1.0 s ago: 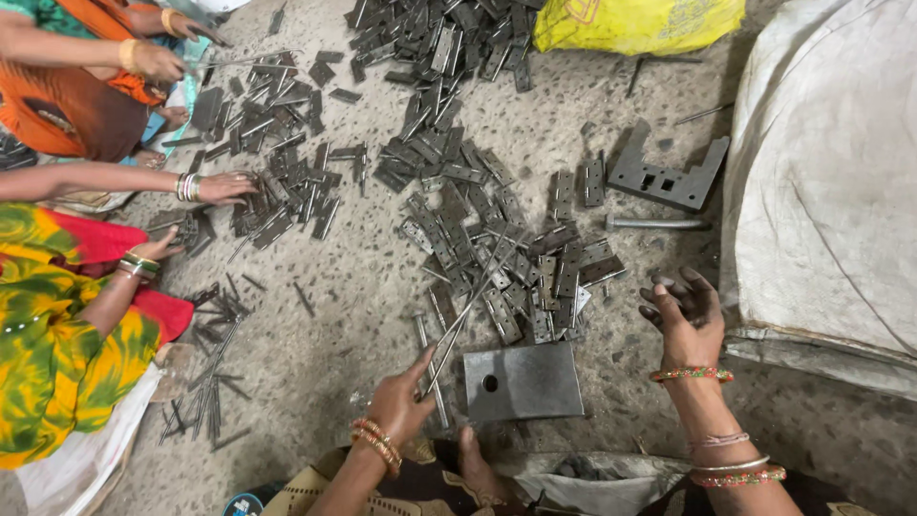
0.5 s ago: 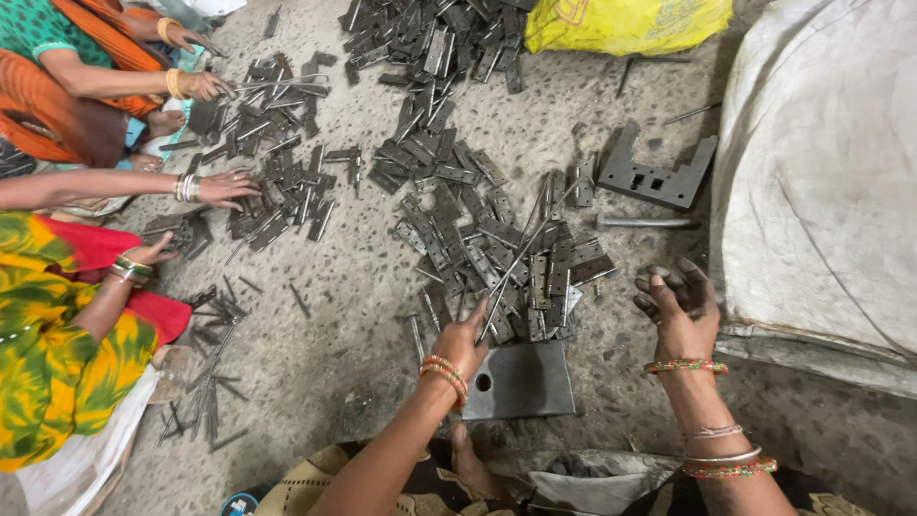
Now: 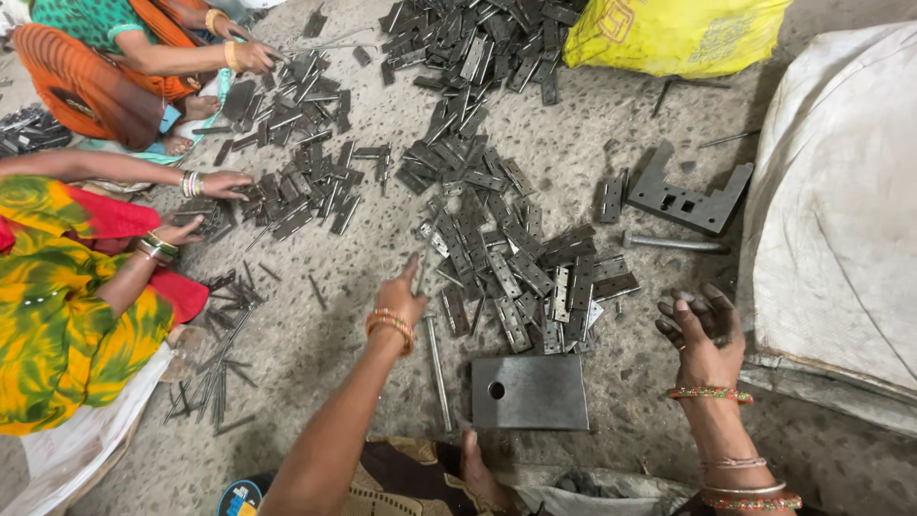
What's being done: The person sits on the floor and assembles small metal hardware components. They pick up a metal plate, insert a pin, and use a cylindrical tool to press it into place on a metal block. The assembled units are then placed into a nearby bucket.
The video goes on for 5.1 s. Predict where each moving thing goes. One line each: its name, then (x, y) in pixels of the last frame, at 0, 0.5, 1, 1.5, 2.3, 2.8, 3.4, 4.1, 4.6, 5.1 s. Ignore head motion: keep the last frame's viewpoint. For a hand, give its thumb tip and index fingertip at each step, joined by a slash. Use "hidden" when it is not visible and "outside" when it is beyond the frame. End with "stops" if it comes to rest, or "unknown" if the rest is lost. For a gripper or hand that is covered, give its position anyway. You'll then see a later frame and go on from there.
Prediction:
long metal tongs: (426, 255) (433, 230) (435, 341) (404, 220) (413, 247) (409, 334) (411, 263) (404, 240) (453, 295) (456, 217)
left hand: (423, 299)/(415, 254) (427, 267)/(426, 229) (428, 418)/(414, 358) (421, 258)/(394, 227) (423, 290)/(398, 256) (411, 418)/(387, 360) (433, 314)/(400, 280) (422, 296)/(393, 265) (454, 355)/(428, 311) (479, 268)/(450, 239)

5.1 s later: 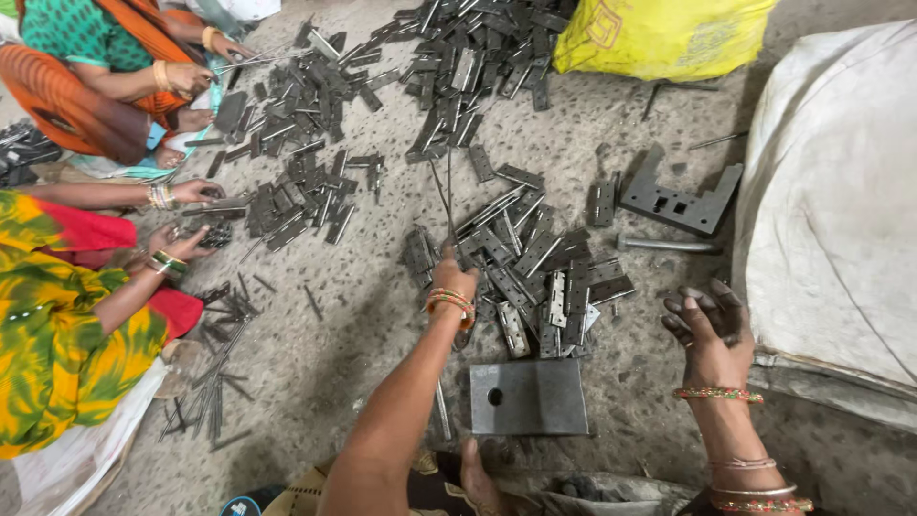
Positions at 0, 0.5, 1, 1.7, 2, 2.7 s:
long metal tongs: (450, 222) (515, 338) (541, 269) (448, 283) (465, 360) (402, 348)
left hand: (475, 272)/(445, 245) (505, 420)/(485, 363) (535, 341)/(519, 293) (454, 348)/(432, 301) (467, 425)/(443, 373) (413, 399)/(389, 359)

